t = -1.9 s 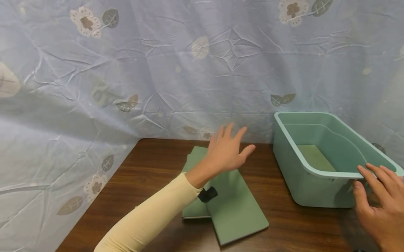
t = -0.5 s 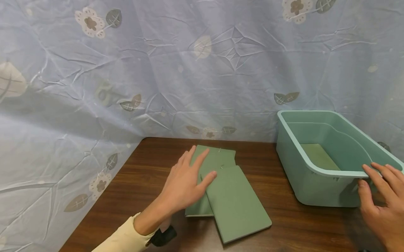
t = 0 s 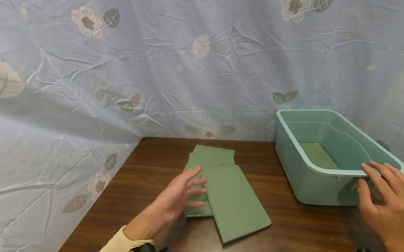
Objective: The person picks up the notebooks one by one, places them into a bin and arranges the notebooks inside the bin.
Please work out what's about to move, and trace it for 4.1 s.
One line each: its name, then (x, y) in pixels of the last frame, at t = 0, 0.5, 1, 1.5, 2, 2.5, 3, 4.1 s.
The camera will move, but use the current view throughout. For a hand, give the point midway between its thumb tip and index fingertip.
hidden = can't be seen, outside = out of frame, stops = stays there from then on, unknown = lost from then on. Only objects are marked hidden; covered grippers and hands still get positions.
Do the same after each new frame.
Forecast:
green notebook: (235, 200) (235, 200) (235, 200) (235, 199) (235, 199) (237, 199) (237, 199) (237, 190)
left hand: (195, 165) (193, 179) (195, 188) (201, 186) (202, 186) (204, 186) (209, 190) (206, 173)

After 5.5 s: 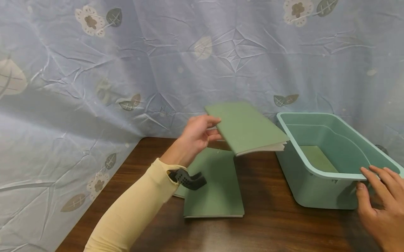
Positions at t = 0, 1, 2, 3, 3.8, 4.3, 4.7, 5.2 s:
green notebook: (246, 126) (261, 123) (293, 129) (301, 130) (313, 133) (323, 135) (327, 134) (328, 135)
left hand: (212, 119) (228, 116) (257, 122) (269, 123) (279, 126) (287, 126) (290, 125) (291, 124)

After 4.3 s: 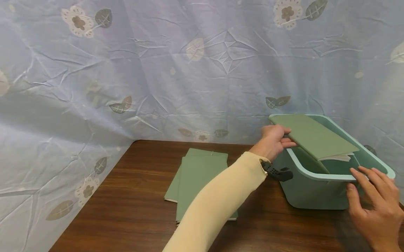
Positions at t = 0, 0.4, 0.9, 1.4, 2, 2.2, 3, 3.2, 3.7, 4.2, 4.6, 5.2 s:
green notebook: (312, 136) (317, 135) (317, 136) (318, 137) (318, 139) (314, 152) (308, 161) stops
left hand: (278, 127) (281, 126) (283, 125) (285, 125) (287, 127) (280, 119) (287, 117) (288, 117) (292, 116) (289, 125) (283, 126) (264, 127)

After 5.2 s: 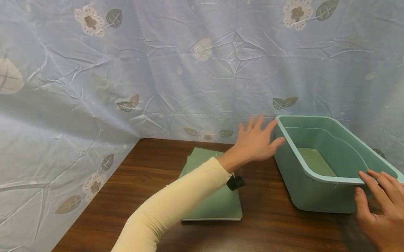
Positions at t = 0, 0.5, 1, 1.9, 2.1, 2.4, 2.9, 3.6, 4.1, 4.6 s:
green notebook: (218, 197) (218, 197) (218, 197) (218, 197) (218, 197) (218, 197) (218, 197) (218, 197) (218, 197) (210, 183)
left hand: (271, 128) (243, 131) (216, 140) (195, 145) (191, 143) (177, 141) (166, 164) (173, 185) (175, 185) (178, 184)

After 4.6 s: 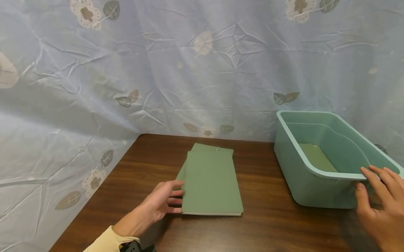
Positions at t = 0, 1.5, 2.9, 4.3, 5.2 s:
green notebook: (211, 181) (216, 178) (233, 132) (259, 115) (295, 120)
left hand: (178, 180) (188, 180) (200, 135) (228, 117) (265, 120)

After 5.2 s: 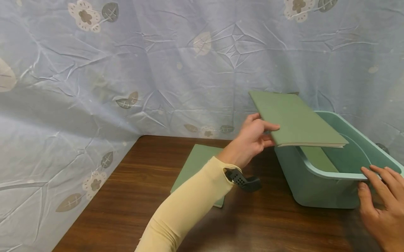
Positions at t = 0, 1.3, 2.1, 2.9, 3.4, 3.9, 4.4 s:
green notebook: (294, 120) (317, 132) (327, 135) (327, 141) (324, 144) (320, 164) (320, 164)
left hand: (264, 120) (286, 129) (296, 130) (300, 135) (299, 134) (293, 118) (291, 121)
right hand: (351, 172) (354, 179) stops

